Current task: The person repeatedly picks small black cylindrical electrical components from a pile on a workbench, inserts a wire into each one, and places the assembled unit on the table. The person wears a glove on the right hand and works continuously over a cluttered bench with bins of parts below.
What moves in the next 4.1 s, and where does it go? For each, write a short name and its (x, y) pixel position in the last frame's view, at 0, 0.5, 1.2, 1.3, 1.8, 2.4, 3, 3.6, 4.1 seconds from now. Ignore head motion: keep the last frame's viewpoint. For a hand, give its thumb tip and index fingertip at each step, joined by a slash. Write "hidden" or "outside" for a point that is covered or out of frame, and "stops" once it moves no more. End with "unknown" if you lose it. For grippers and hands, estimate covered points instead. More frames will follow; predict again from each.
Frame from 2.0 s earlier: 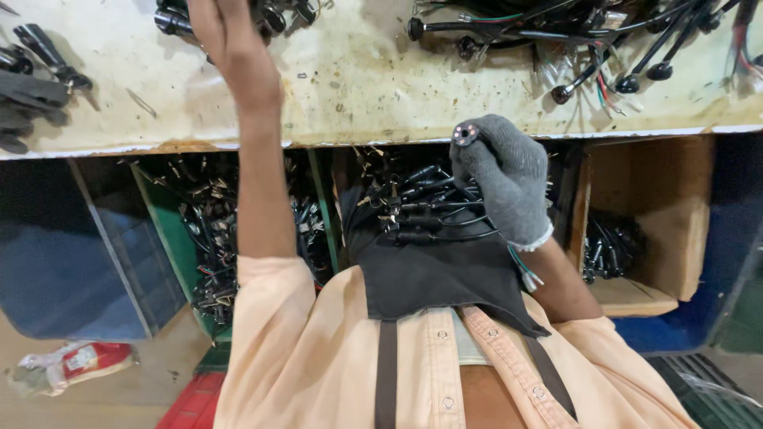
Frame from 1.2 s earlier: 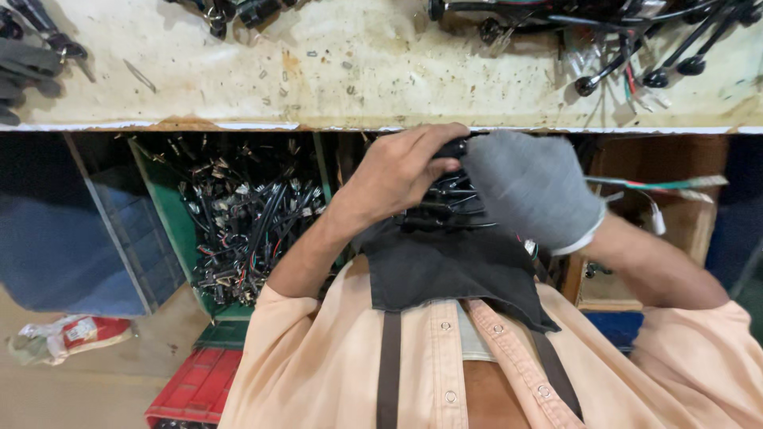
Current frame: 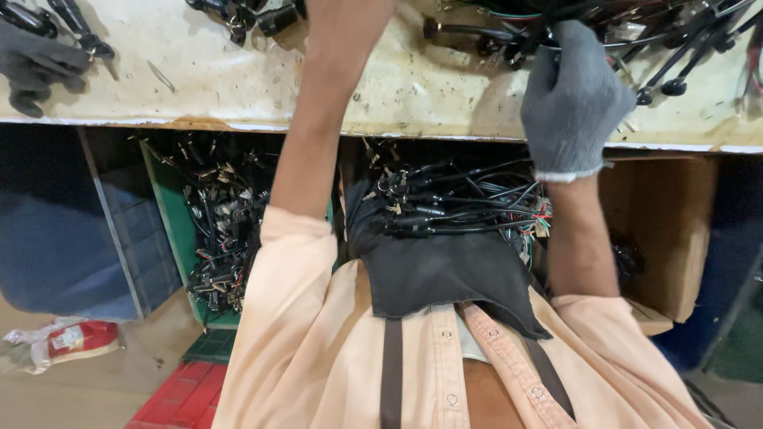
black cylindrical lock barrel: hidden hidden (428, 154) (434, 156) (445, 172) (424, 194) (405, 215) (405, 215) hidden
black cable with round connector: (542, 33) (501, 51) (552, 187) (481, 228) (553, 148) (486, 243) (469, 214) (469, 214) hidden
black cylindrical lock barrel: hidden hidden hidden hidden hidden hidden hidden (391, 119) (427, 148)
black cable with round connector: hidden hidden hidden hidden hidden hidden (590, 36) (544, 145) (573, 158)
right hand: (558, 60)/(560, 45) (492, 118)/(500, 116) (454, 158)/(459, 143) (459, 164)/(464, 151) (471, 173)/(479, 174) (518, 105)/(521, 96) (600, 14)/outside (587, 96)/(598, 82) (450, 159)/(457, 152)

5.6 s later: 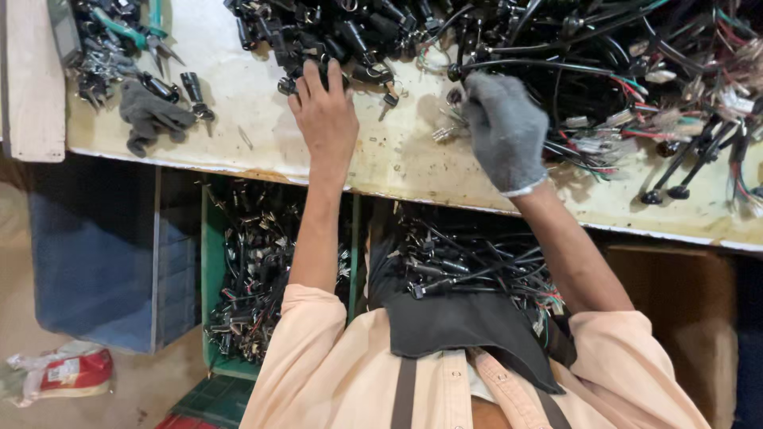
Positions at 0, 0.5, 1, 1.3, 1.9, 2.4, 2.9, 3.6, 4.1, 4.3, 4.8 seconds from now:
black cylindrical lock barrel: (320, 72) (332, 110) (454, 203) (465, 220) (460, 256) (442, 262) (424, 269) hidden hidden hidden hidden
black cable with round connector: (525, 63) (529, 215) (510, 196) (590, 255) (516, 302) (502, 293) hidden hidden hidden hidden hidden
black cylindrical lock barrel: hidden hidden hidden hidden hidden hidden hidden hidden (400, 95) (401, 125) (431, 230)
black cable with round connector: hidden (530, 150) (530, 150) (530, 150) (530, 150) (530, 158) (556, 255) (582, 261) (566, 248) (607, 234) (528, 280)
left hand: (350, 95)/(330, 64) (342, 116)/(334, 94) (463, 210)/(467, 185) (468, 233)/(477, 201) (467, 272)/(476, 228) (460, 311)/(452, 292) unknown
right hand: (463, 101)/(471, 87) (574, 143)/(593, 107) (515, 197)/(513, 194) (497, 242)/(501, 233) (487, 270)/(498, 268) (576, 194)/(595, 191) (554, 197)/(565, 195) (525, 204)/(534, 202) (534, 191)/(537, 194) (554, 188)/(552, 198) (465, 236)/(478, 230)

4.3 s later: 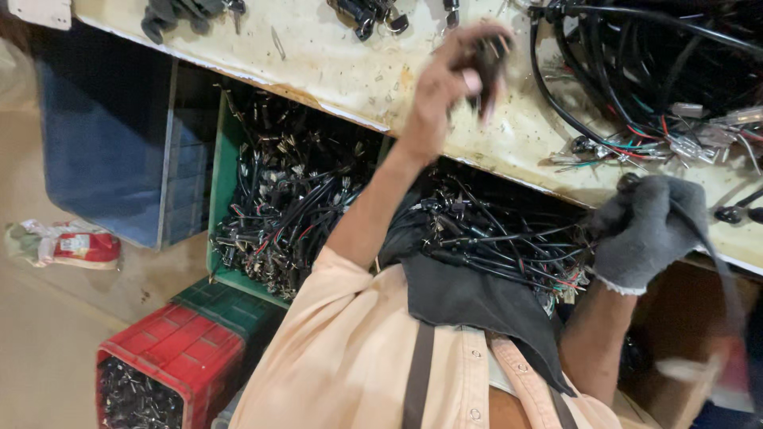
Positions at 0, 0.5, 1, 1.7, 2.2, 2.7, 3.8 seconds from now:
black cylindrical lock barrel: (486, 62) (490, 198) (490, 218) (478, 248) (471, 267) (455, 257) hidden
black cable with round connector: (709, 250) (615, 289) (569, 329) (514, 308) (521, 293) (508, 284) hidden
black cable with round connector: hidden hidden hidden hidden hidden (536, 152) (533, 216)
left hand: (480, 82)/(494, 43) (497, 209)/(510, 185) (499, 232)/(512, 207) (450, 268)/(466, 259) (466, 268)/(470, 253) (438, 20)/(421, 34) (501, 215)/(517, 183)
right hand: (641, 177)/(634, 188) (528, 213)/(548, 210) (509, 232)/(525, 230) (594, 218)/(596, 200) unknown

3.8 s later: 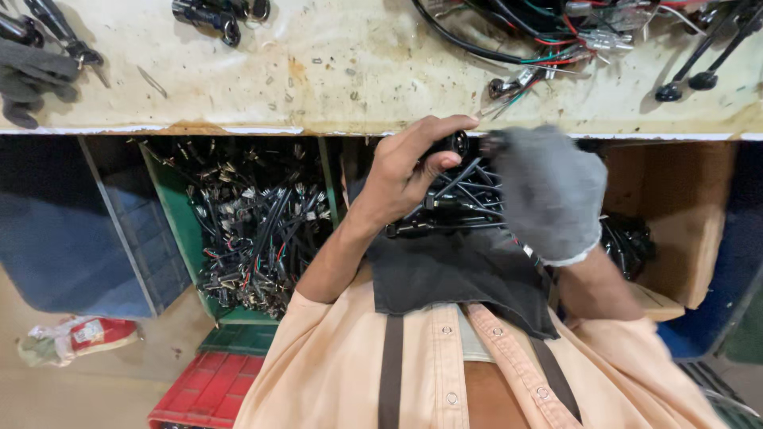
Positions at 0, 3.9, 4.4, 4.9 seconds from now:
black cylindrical lock barrel: (446, 147) (425, 238) stops
green keypad mobile phone: hidden (138, 47) (135, 32) (62, 80)
black cable with round connector: hidden (447, 57) (447, 57) (482, 75)
right hand: (497, 152)/(497, 143) (509, 95)/(514, 92) (497, 108)/(504, 105) (391, 18)/outside

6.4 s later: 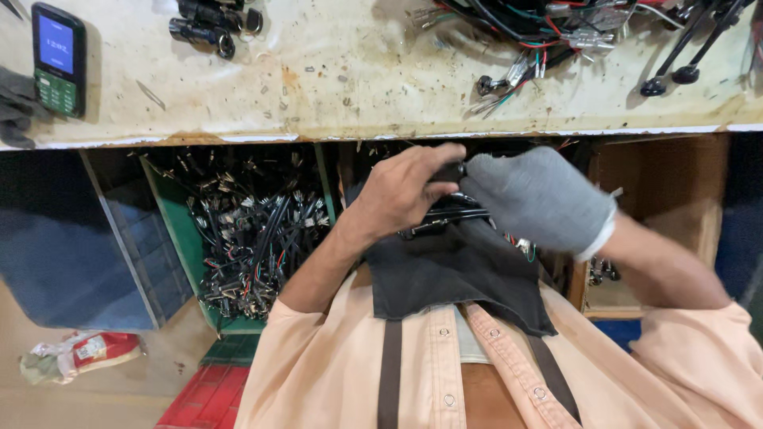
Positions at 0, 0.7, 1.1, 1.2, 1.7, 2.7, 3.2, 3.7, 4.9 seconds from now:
black cylindrical lock barrel: (446, 172) (393, 229) (393, 229) (393, 229) hidden hidden hidden hidden hidden
black cable with round connector: (507, 232) (458, 220) (458, 220) (458, 220) hidden hidden hidden hidden hidden
black cylindrical lock barrel: (200, 35) (200, 35) (213, 37) (205, 39) (405, 143) (452, 233) (403, 227) stops
black cable with round connector: hidden (484, 104) (577, 113) (563, 119) (594, 156) (503, 197) (472, 211) (472, 211) hidden
bunch of black cables: hidden hidden hidden hidden hidden hidden outside (454, 51) (466, 83)
bunch of black lock barrels: hidden hidden hidden hidden hidden hidden hidden (279, 1) (255, 38)
left hand: (456, 188)/(457, 148) (381, 176)/(382, 165) (218, 42)/(188, 19) (230, 48)/(196, 31) (423, 158)/(420, 121) (457, 250)/(471, 213) unknown
right hand: (466, 209)/(477, 184) (480, 102)/(492, 90) (510, 151)/(515, 119) (556, 148)/(560, 115) (473, 149)/(467, 128) (463, 240)/(462, 230) (409, 30)/outside (450, 104)/(456, 83) (474, 147)/(479, 132)

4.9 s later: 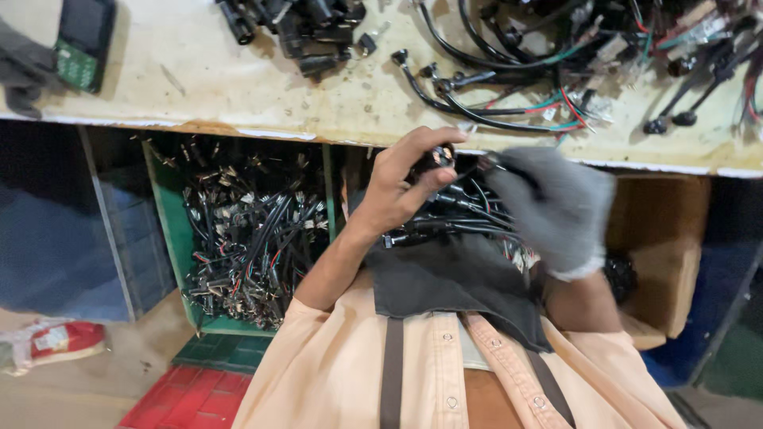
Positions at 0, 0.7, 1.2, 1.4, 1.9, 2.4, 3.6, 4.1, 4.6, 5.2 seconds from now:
black cylindrical lock barrel: (434, 160) (454, 194) (458, 217) (454, 234) (412, 238) (412, 238) hidden hidden hidden hidden
black cable with round connector: (515, 176) (483, 193) (482, 216) (479, 226) (471, 252) (471, 252) hidden hidden hidden hidden
black cylindrical lock barrel: (322, 62) (322, 62) (322, 62) (322, 62) (328, 67) (384, 139) (458, 253) (413, 240) stops
black cable with round connector: hidden hidden hidden hidden (542, 101) (457, 159) (567, 210) (471, 245) stops
black cylindrical lock barrel: hidden hidden hidden hidden hidden hidden hidden hidden (248, 28) (447, 177)
black cable with round connector: hidden hidden hidden hidden hidden hidden hidden (526, 71) (507, 138) (592, 191)
left hand: (459, 174)/(460, 136) (466, 209)/(469, 176) (465, 237)/(483, 183) (446, 246)/(456, 214) (325, 93)/(304, 60) (381, 163)/(388, 121) (446, 264)/(462, 235) (353, 117)/(357, 89) (283, 25)/outside (450, 193)/(462, 157)
right hand: (499, 166)/(506, 153) (481, 203)/(489, 200) (479, 234)/(492, 226) (474, 231)/(473, 222) (592, 41)/(589, 35) (459, 161)/(450, 152) (470, 257)/(472, 242) (532, 85)/(548, 65) (512, 142)/(507, 124) (486, 187)/(493, 184)

